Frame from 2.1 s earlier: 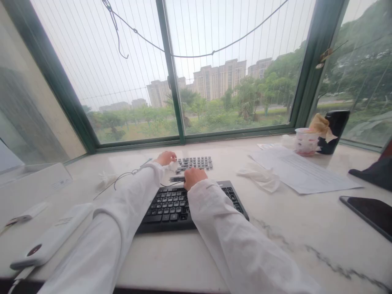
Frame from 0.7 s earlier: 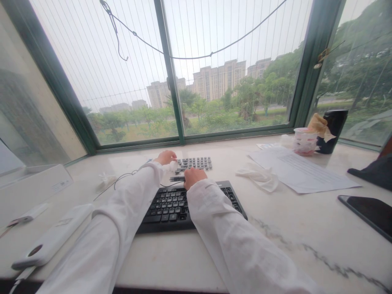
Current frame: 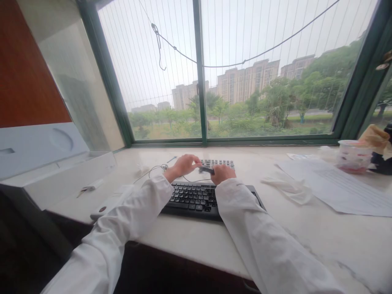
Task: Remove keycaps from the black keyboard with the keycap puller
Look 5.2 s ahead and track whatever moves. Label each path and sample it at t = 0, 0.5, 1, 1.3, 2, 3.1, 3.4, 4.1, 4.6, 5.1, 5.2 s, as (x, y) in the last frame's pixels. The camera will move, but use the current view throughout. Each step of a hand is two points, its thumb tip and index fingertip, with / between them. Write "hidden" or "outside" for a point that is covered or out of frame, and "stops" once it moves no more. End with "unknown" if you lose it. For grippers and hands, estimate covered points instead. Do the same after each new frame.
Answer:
dark keycap puller: (207, 170) (211, 165) (217, 158) (218, 164) (219, 166) (216, 166) (210, 165) (211, 166) (217, 164) (214, 166) (209, 166)
left hand: (201, 164)/(200, 165) (202, 185)/(201, 185) (203, 194)/(204, 191) (203, 191)/(204, 191) (202, 190)/(204, 190) stops

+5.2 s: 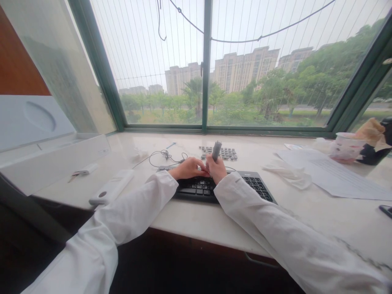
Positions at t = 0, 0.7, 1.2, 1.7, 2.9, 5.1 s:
dark keycap puller: (216, 152) (210, 155) (212, 155) (208, 157) (201, 164) (211, 162)
left hand: (209, 176)/(208, 174) (207, 176)/(203, 175) (208, 175)/(205, 175) (207, 175)/(202, 175) (205, 172)/(202, 173) (202, 148)/(200, 148)
right hand: (206, 154)/(211, 163) (203, 157)/(205, 167) (205, 156)/(208, 166) (203, 158)/(205, 167) (197, 164)/(198, 169) (219, 168)/(217, 164)

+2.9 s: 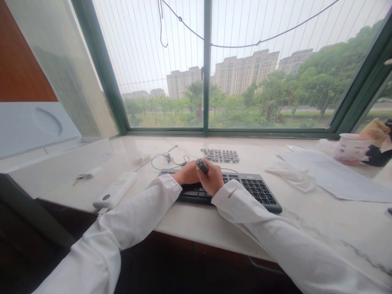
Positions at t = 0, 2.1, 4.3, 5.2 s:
dark keycap puller: (203, 167) (214, 165) stops
left hand: (207, 175)/(205, 176) (204, 151)/(202, 150) stops
right hand: (199, 167)/(200, 172) (221, 171)/(219, 167) stops

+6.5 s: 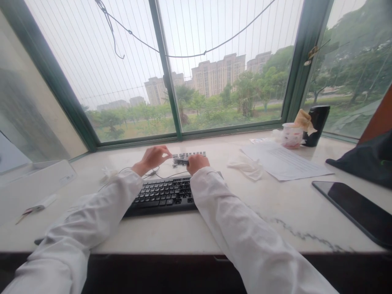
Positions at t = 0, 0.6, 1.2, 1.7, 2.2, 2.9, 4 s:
dark keycap puller: (183, 163) (192, 154) (187, 159) (185, 160) (188, 156) (191, 160) (177, 161)
left hand: (173, 157)/(171, 158) (174, 175)/(175, 173) (173, 173)/(179, 180) (174, 176)/(178, 183) (176, 188)/(176, 186) stops
right hand: (189, 165)/(189, 164) (183, 146)/(186, 159) (183, 150)/(183, 158) (182, 148)/(182, 161) (178, 154)/(188, 166) (180, 160)/(188, 169) (168, 165)/(177, 172)

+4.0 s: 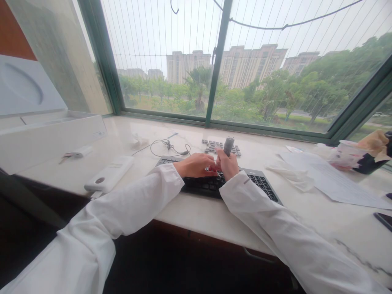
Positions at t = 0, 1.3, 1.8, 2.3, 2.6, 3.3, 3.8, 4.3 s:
dark keycap puller: (228, 148) (228, 149) (228, 155) (232, 155) (228, 162) (227, 160) (222, 163) (232, 154)
left hand: (216, 175)/(215, 174) (216, 174)/(215, 173) (217, 175)/(214, 174) (218, 175)/(215, 174) (217, 176)/(214, 172) (219, 161)/(219, 161) (220, 159)/(216, 156) (220, 157)/(218, 153)
right hand: (216, 149)/(224, 159) (216, 148)/(222, 161) (216, 150)/(220, 165) (220, 150)/(223, 165) (215, 156)/(220, 170) (229, 161)/(227, 160) (223, 164)/(215, 157) (220, 156)/(220, 152)

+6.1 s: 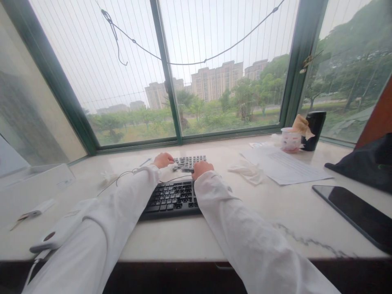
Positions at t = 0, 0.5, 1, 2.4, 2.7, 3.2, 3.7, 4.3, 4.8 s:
dark keycap puller: hidden hidden (187, 171) (195, 153) (193, 161) (195, 166) (192, 167) (178, 173) (174, 184)
left hand: (174, 163)/(173, 162) (175, 163)/(174, 161) (175, 163)/(174, 161) (179, 197)/(179, 193) (178, 196)/(177, 195) (176, 197)/(176, 196) (176, 197)/(175, 196) (176, 197)/(176, 193) (177, 198)/(177, 193)

